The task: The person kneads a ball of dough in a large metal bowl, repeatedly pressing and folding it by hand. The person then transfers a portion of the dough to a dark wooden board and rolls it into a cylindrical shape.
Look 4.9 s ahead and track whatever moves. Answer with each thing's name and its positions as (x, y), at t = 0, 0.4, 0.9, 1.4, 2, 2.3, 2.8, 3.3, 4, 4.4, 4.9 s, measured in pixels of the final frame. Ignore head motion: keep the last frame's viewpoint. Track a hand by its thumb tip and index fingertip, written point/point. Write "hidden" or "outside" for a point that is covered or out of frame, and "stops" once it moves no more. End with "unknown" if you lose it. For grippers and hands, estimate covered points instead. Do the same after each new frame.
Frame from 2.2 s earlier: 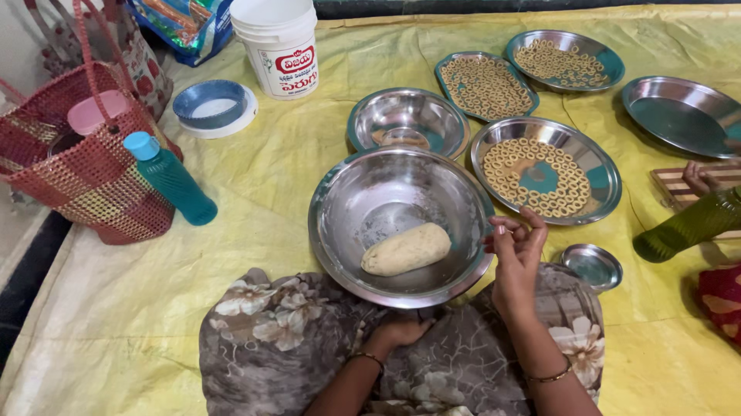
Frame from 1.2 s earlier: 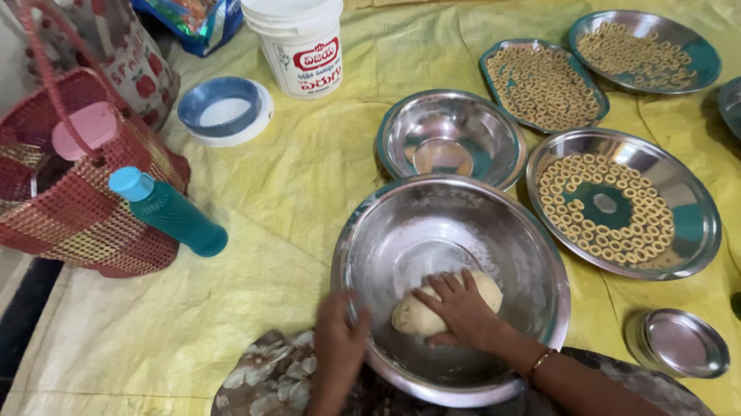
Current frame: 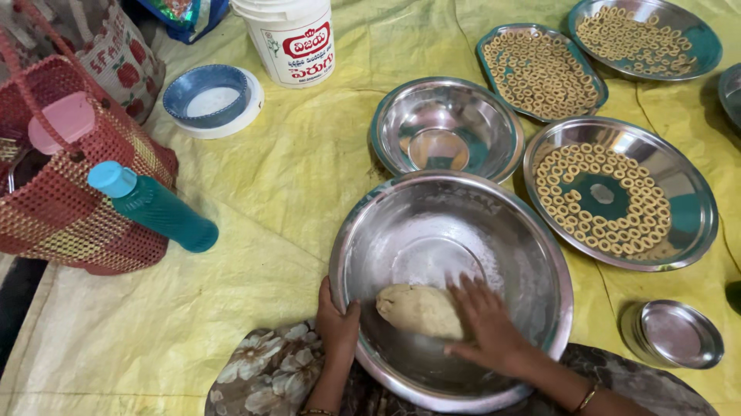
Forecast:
pale dough lump: (426, 311) (423, 292) (414, 277) (414, 291) (408, 269) (424, 304) (412, 296) (426, 275) (434, 276) (426, 261) (405, 273)
large steel mixing bowl: (450, 290) (453, 285) (437, 282) (444, 286) (444, 283) (442, 283) (446, 283) (453, 289) stops
left hand: (357, 301)/(325, 276) (360, 300)/(323, 269) (344, 296)/(309, 267) (348, 291)/(315, 258) (349, 285)/(322, 254) (346, 288)/(324, 257) (349, 288)/(326, 254) (352, 289)/(331, 255) (355, 289)/(329, 255) stops
right hand: (442, 352)/(444, 280) (444, 330)/(439, 265) (442, 297)/(420, 249) (428, 318)/(426, 267) (418, 259)/(418, 236) (449, 363)/(441, 302) (420, 327)/(415, 277) (422, 279)/(417, 257) (397, 318)/(391, 280) (400, 307)/(401, 260) (408, 312)/(412, 255)

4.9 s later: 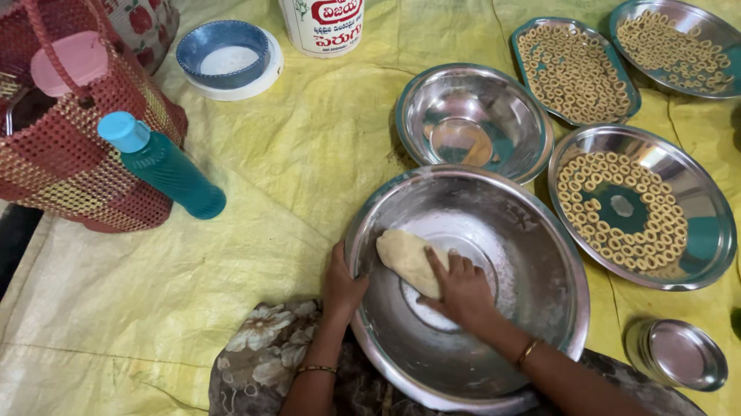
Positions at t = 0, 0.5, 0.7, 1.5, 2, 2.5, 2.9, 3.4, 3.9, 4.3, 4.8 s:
pale dough lump: (417, 265) (436, 277) (455, 304) (451, 309) (451, 309) (446, 275) (439, 269) (437, 302) (444, 249) (436, 302) (434, 276)
right hand: (418, 305)/(427, 248) (461, 301)/(458, 248) (508, 282)/(531, 235) unknown

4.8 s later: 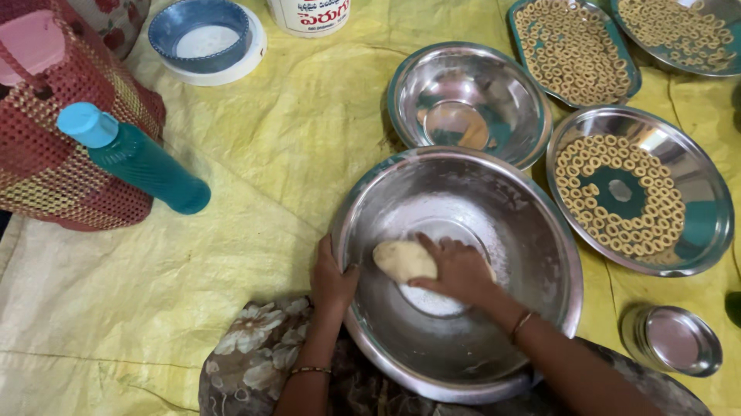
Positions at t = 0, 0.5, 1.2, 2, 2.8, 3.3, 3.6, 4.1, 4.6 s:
pale dough lump: (428, 265) (440, 248) (455, 289) (499, 274) (493, 290) (468, 285) (446, 277) (403, 273) (451, 275)
left hand: (357, 265)/(328, 232) (355, 265)/(333, 232) (355, 264)/(333, 229) (350, 264)/(329, 232) (348, 264)/(331, 236) (347, 262)/(328, 232) stops
right hand: (413, 287)/(423, 238) (425, 285)/(418, 231) (397, 316)/(392, 290) (550, 236)/(538, 225) (626, 249)/(585, 210) (513, 240)/(514, 221) (467, 239)/(463, 221) (368, 252)/(372, 258) (477, 234)/(462, 223)

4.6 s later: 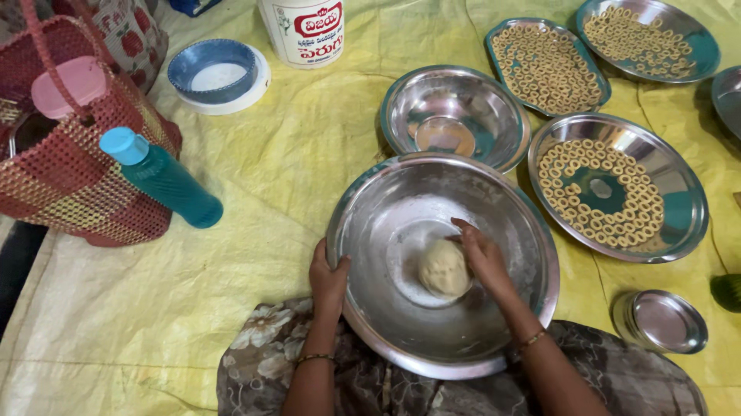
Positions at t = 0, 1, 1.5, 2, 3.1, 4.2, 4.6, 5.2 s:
pale dough lump: (445, 268) (445, 289) (425, 239) (443, 226) (429, 246) (414, 265) (410, 273) (424, 231)
left hand: (347, 258)/(331, 236) (350, 272)/(324, 237) (351, 270)/(328, 236) (353, 268)/(331, 235) (356, 270)/(331, 238) (352, 268)/(327, 243) (355, 272)/(333, 237) (349, 267)/(331, 236)
right hand: (465, 228)/(452, 220) (439, 337)/(428, 284) (393, 233)/(397, 216) (431, 251)/(447, 211) (480, 240)/(482, 223) (408, 276)/(403, 235) (403, 309)/(396, 257) (409, 230)/(412, 204)

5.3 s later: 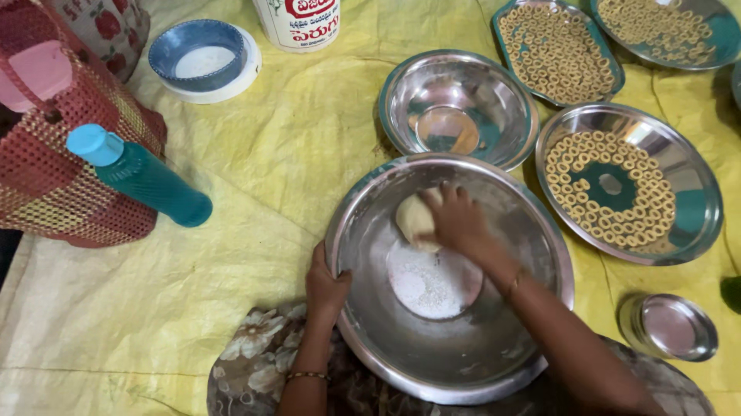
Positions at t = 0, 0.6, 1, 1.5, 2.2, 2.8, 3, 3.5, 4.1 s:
pale dough lump: (423, 221) (426, 260) (432, 240) (439, 301) (433, 263) (440, 237) (432, 260) (417, 287) (420, 263)
right hand: (419, 243)/(423, 195) (420, 289)/(409, 248) (408, 231)/(406, 216) (439, 353)/(426, 313) (412, 261)/(410, 229) (433, 252)/(441, 209) (428, 285)/(427, 249) (408, 332)/(407, 272) (417, 271)/(416, 228)

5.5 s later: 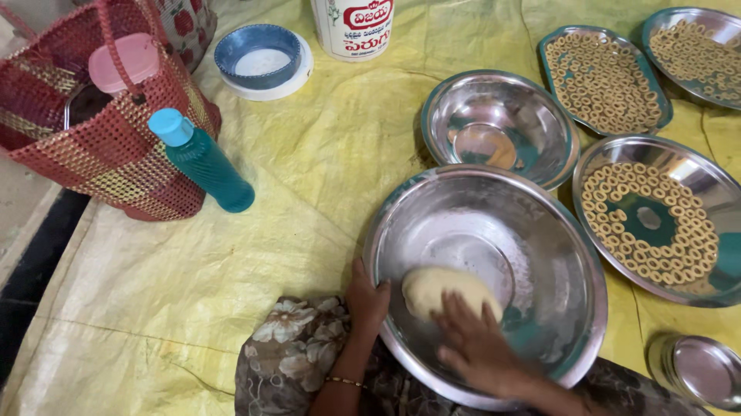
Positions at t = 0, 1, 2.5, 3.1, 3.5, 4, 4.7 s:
pale dough lump: (450, 298) (448, 294) (473, 319) (497, 275) (445, 290) (434, 296) (454, 298)
left hand: (388, 281)/(363, 258) (389, 280)/(368, 256) (388, 275)/(364, 244) (384, 272)/(369, 239) (387, 272)/(363, 244) stops
right hand: (443, 353)/(437, 311) (426, 324)/(430, 277) (456, 357)/(455, 300) (494, 245)/(489, 247) (451, 287)/(463, 245) (435, 326)/(452, 266) (428, 329)/(430, 274)

